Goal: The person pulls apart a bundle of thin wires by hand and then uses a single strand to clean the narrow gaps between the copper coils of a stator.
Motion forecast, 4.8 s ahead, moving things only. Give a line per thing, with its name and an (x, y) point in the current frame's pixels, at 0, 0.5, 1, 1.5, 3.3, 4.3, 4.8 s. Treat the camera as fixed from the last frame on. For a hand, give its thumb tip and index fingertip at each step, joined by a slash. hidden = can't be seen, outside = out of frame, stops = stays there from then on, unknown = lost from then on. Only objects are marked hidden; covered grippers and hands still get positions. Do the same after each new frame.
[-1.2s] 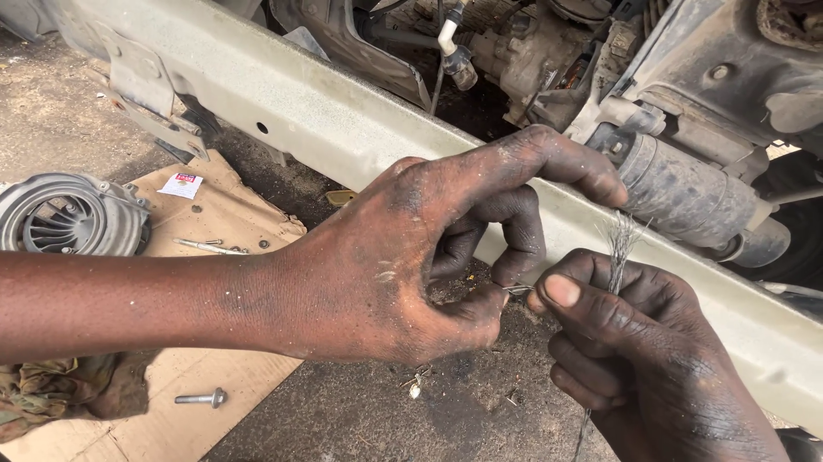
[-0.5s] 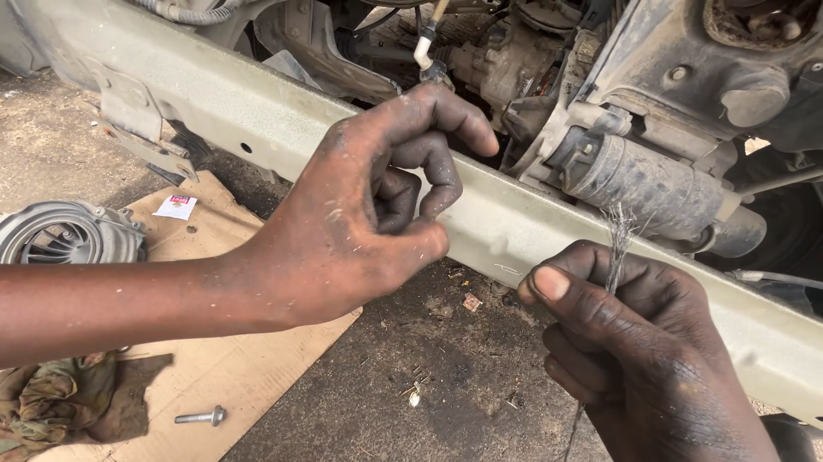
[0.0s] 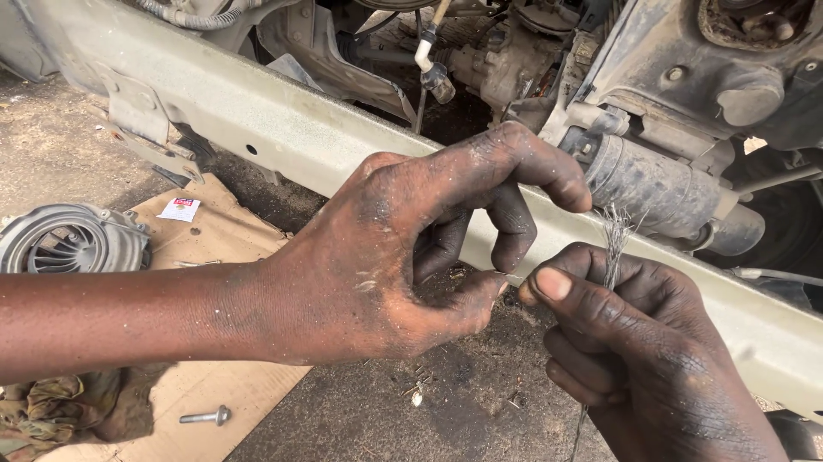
bundle of thin wires: (612, 263) (611, 256) (602, 263) (594, 259) hidden (657, 189) (641, 209)
left hand: (497, 292)/(580, 192) (507, 257)/(566, 179) (508, 275)/(605, 222) (517, 277)/(638, 192) (620, 196)/(620, 207) (633, 202)/(646, 190) (616, 238)/(629, 211)
right hand: (558, 279)/(542, 291) (564, 274)/(570, 299) (562, 281)/(571, 302) (555, 277)/(555, 293) (731, 365)/(675, 374) (650, 216)/(660, 178) (675, 203)/(677, 187)

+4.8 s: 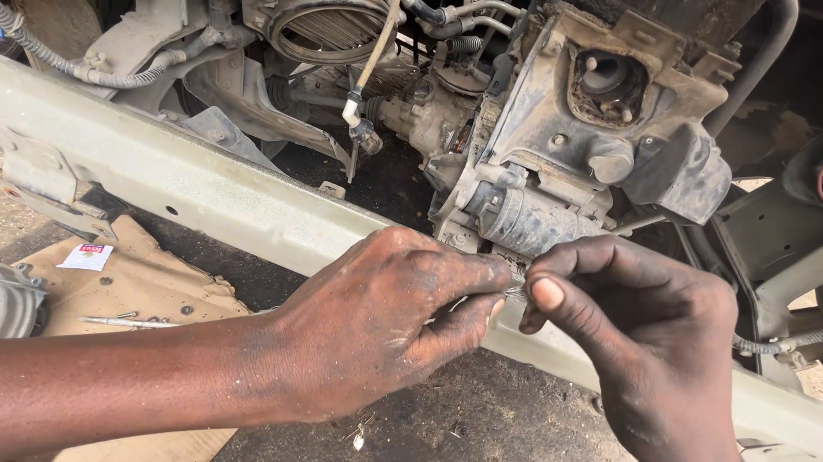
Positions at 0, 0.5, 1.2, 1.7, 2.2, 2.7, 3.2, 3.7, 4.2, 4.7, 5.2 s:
bundle of thin wires: (513, 293) (505, 316) (495, 348) (465, 313) (485, 335) (465, 333) (483, 348) (504, 365) (513, 359) (489, 298) (398, 305)
left hand: (491, 324)/(507, 290) (482, 339)/(471, 334) (470, 367)/(476, 345) (437, 333)/(448, 311) (463, 366)/(472, 335) (468, 365)/(473, 334) (469, 330)/(470, 353) (492, 352)/(482, 395) (496, 356)/(487, 351) (501, 325)/(496, 283) (389, 315)/(386, 304)
right hand: (538, 289)/(540, 274) (484, 380)/(489, 310) (505, 357)/(519, 331) (550, 322)/(545, 340) (495, 340)/(511, 321) (499, 330)/(482, 302) (479, 375)/(488, 320) (522, 380)/(527, 349) (518, 362)/(527, 349) (594, 331)/(580, 323) (570, 301)/(573, 313)

